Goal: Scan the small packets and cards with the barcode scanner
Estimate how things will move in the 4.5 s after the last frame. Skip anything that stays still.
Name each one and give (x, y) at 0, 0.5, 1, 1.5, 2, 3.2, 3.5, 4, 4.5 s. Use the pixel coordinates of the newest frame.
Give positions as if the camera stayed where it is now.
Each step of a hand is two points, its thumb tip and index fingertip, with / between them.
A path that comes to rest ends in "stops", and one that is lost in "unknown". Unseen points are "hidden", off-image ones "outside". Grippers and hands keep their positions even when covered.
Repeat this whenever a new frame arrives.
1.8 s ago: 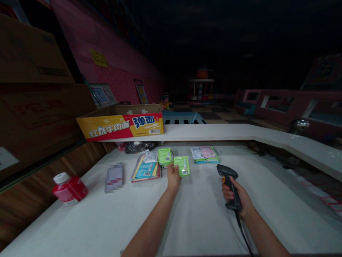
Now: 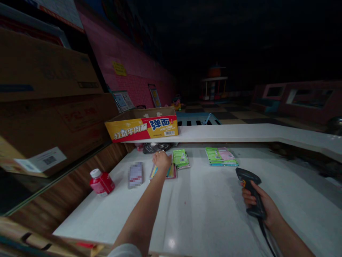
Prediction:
black barcode scanner: (252, 188) (252, 188) (252, 188) (252, 188) (246, 190) (227, 199) (239, 188) (249, 185) (247, 183)
silver-white packet: (165, 155) (164, 155) (171, 149) (200, 168) (196, 165) (193, 165) (195, 165) (203, 167) (219, 149)
left hand: (170, 155)/(164, 155) (167, 158)/(160, 159) (167, 151)/(168, 153) (200, 169)/(196, 171) (197, 170)/(192, 175) (198, 170)/(196, 165) (200, 170)/(197, 166) (203, 169)/(198, 172) (219, 149)/(213, 151)
right hand: (248, 182)/(245, 183) (248, 183)/(244, 184) (248, 182)/(246, 184) (248, 182)/(247, 184) (240, 185)/(237, 187) (217, 196)/(219, 199) (234, 183)/(231, 186) (248, 178)/(243, 181) (247, 176)/(242, 180)

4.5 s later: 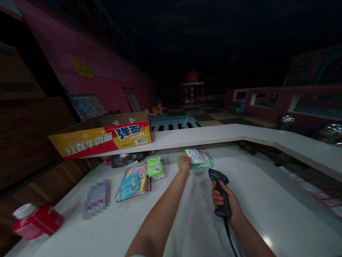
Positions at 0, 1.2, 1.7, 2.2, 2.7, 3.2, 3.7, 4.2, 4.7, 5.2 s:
black barcode scanner: (220, 188) (220, 189) (222, 192) (222, 193) (221, 192) (214, 196) (204, 203) (214, 194) (221, 189) (220, 188)
blue packet: (129, 186) (129, 186) (129, 186) (128, 190) (150, 177) (167, 177) (169, 176) (169, 176) (177, 168) (188, 157)
left hand: (194, 155)/(189, 158) (198, 162)/(199, 157) (154, 175)/(156, 169) (134, 188)/(121, 194) (149, 177)/(145, 179) (169, 179)/(165, 180) (169, 181)/(166, 179) (170, 178)/(167, 180) (176, 171)/(172, 173) (185, 160)/(184, 160)
right hand: (219, 181)/(215, 186) (217, 181)/(214, 185) (217, 187)/(216, 188) (218, 189)/(216, 189) (217, 187)/(215, 188) (208, 192)/(207, 194) (194, 201)/(199, 204) (209, 190)/(208, 193) (218, 183)/(216, 186) (218, 182)/(214, 185)

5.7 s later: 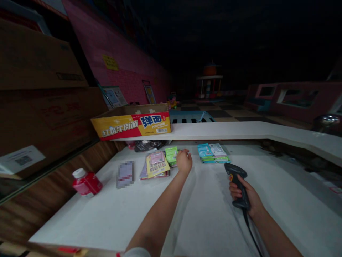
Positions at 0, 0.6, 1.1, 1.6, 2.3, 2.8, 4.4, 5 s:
black barcode scanner: (238, 182) (239, 183) (238, 182) (238, 182) (230, 190) (228, 186) (237, 177) (237, 177)
pink packet: (156, 158) (157, 158) (156, 153) (189, 162) (191, 162) (191, 162) (216, 146) (215, 148)
left hand: (189, 154)/(189, 152) (161, 160)/(150, 160) (157, 158)/(154, 156) (189, 164)/(187, 164) (192, 166)/(189, 169) (192, 165)/(190, 168) (212, 147)/(211, 149) (205, 148)/(204, 150)
right hand: (234, 176)/(232, 177) (235, 178)/(233, 179) (235, 177)/(233, 179) (235, 177)/(232, 179) (222, 190)/(223, 191) (220, 182)/(222, 185) (235, 168)/(229, 172) (234, 169)/(230, 173)

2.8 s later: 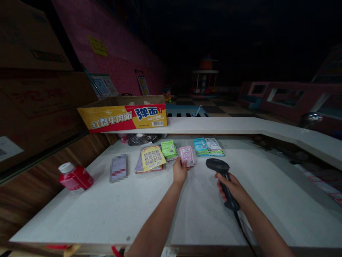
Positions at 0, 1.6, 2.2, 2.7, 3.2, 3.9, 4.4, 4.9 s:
black barcode scanner: (223, 178) (231, 169) (231, 170) (232, 170) (231, 171) (231, 172) (224, 175) (218, 180)
pink packet: (186, 156) (211, 140) stops
green packet: (168, 148) (168, 148) (168, 148) (168, 148) (169, 145) (185, 158) (184, 158) hidden
left hand: (188, 159)/(185, 161) (207, 142)/(207, 144) (200, 143)/(200, 145) (173, 148)/(164, 145) (170, 151)/(161, 144) (180, 155)/(179, 158) (179, 156)/(180, 158) unknown
right hand: (216, 174)/(217, 177) (230, 161)/(224, 165) (229, 162)/(224, 166) (229, 164)/(225, 166) (228, 164)/(224, 166) (228, 165)/(224, 167) (218, 172)/(216, 173) (211, 178)/(214, 181)

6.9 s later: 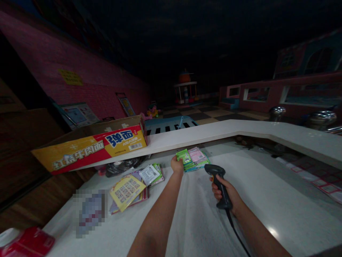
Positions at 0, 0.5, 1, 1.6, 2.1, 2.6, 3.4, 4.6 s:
black barcode scanner: (219, 182) (219, 182) (219, 182) (220, 184) (221, 185) (220, 185) (221, 184) (209, 210)
silver-white packet: (149, 174) (149, 174) (149, 174) (149, 174) (149, 174) (152, 176) (172, 188) (176, 195)
right hand: (215, 176)/(212, 180) (214, 175)/(212, 179) (214, 176)/(212, 179) (215, 179)/(214, 181) (216, 181)/(215, 182) (215, 180)/(213, 182) (216, 179)/(214, 181) (203, 226)/(209, 220)

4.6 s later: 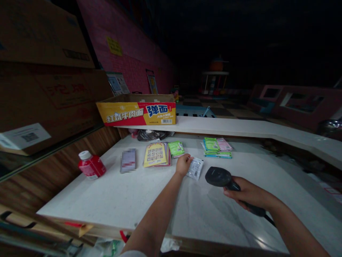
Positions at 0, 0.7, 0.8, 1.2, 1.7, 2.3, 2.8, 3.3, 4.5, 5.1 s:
black barcode scanner: (229, 185) (241, 172) (241, 172) (240, 171) (239, 171) (239, 171) (239, 172) (239, 172) (224, 177) (240, 173)
silver-white packet: (194, 168) (194, 165) (193, 165) (210, 143) (215, 139) stops
green packet: (176, 148) (176, 148) (176, 148) (176, 148) (176, 148) (177, 146) (178, 144) (182, 143) (190, 151) (190, 151)
left hand: (192, 158)/(191, 162) (189, 156)/(189, 158) (187, 154)/(188, 156) (208, 142)/(204, 141) (211, 138)/(210, 137) (184, 146)/(180, 144) (181, 147)/(176, 146) (181, 147)/(179, 145) (187, 154)/(187, 155) (187, 153)/(186, 155)
right hand: (222, 194)/(226, 192) (240, 167)/(236, 169) (239, 166)/(235, 168) (238, 166)/(233, 167) (235, 164)/(232, 166) (235, 166)/(233, 168) (235, 166)/(233, 168) (236, 166)/(233, 168) (217, 171)/(217, 175) (240, 165)/(236, 170)

